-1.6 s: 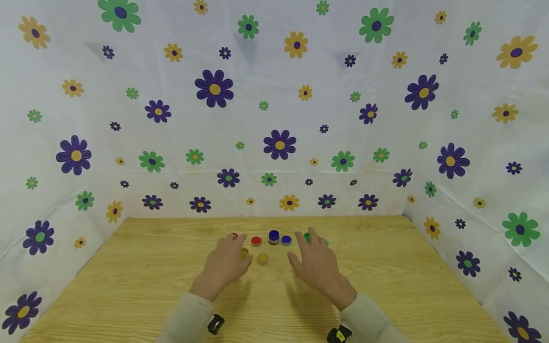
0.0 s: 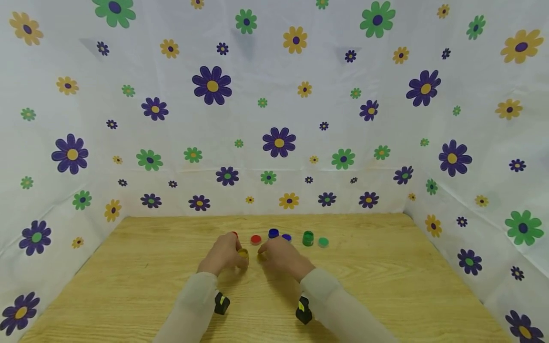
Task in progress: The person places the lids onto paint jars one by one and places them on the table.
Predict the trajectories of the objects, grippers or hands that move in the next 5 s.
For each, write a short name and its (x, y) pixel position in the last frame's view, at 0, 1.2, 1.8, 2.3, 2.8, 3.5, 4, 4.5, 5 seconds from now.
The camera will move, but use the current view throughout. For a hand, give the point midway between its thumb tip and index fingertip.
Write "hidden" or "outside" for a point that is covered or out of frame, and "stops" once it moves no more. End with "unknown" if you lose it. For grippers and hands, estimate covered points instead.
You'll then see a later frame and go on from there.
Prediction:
yellow paint jar: (243, 254) (255, 260) (261, 261) (263, 261) (265, 264) stops
yellow jar lid: (262, 255) (281, 254) (288, 250) (278, 252) (272, 257) stops
left hand: (237, 253) (251, 261) (257, 262) (259, 263) (262, 263) stops
right hand: (253, 253) (264, 251) (271, 249) (264, 250) (261, 254) stops

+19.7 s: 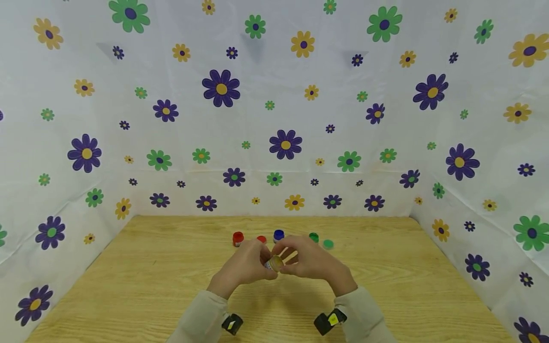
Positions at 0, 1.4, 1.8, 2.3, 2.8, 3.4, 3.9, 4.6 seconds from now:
yellow paint jar: (270, 265) (270, 263) (269, 265) (257, 268) (251, 271) (251, 274) stops
yellow jar lid: (276, 263) (276, 261) (275, 263) (260, 265) (252, 267) stops
left hand: (268, 266) (269, 265) (267, 265) (254, 265) (247, 267) (246, 270) (241, 261) (233, 235)
right hand: (267, 257) (266, 257) (265, 255) (277, 255) (270, 274) (269, 274) (270, 269) (274, 265)

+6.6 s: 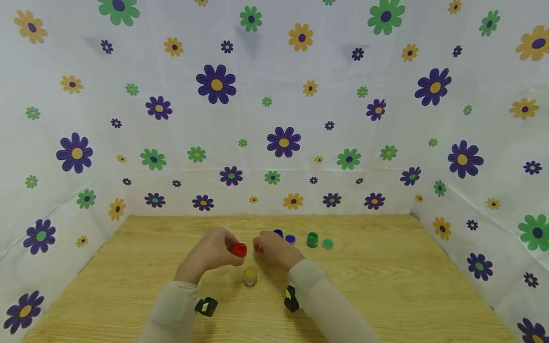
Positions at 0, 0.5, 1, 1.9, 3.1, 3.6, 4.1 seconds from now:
red paint jar: (239, 251) (245, 252) (257, 256) (263, 258) (263, 262) stops
red jar lid: (260, 249) (270, 253) (283, 259) (280, 254) (269, 260) stops
left hand: (235, 252) (241, 253) (253, 257) (257, 258) (262, 264) stops
right hand: (250, 248) (257, 252) (269, 257) (266, 252) (258, 256) stops

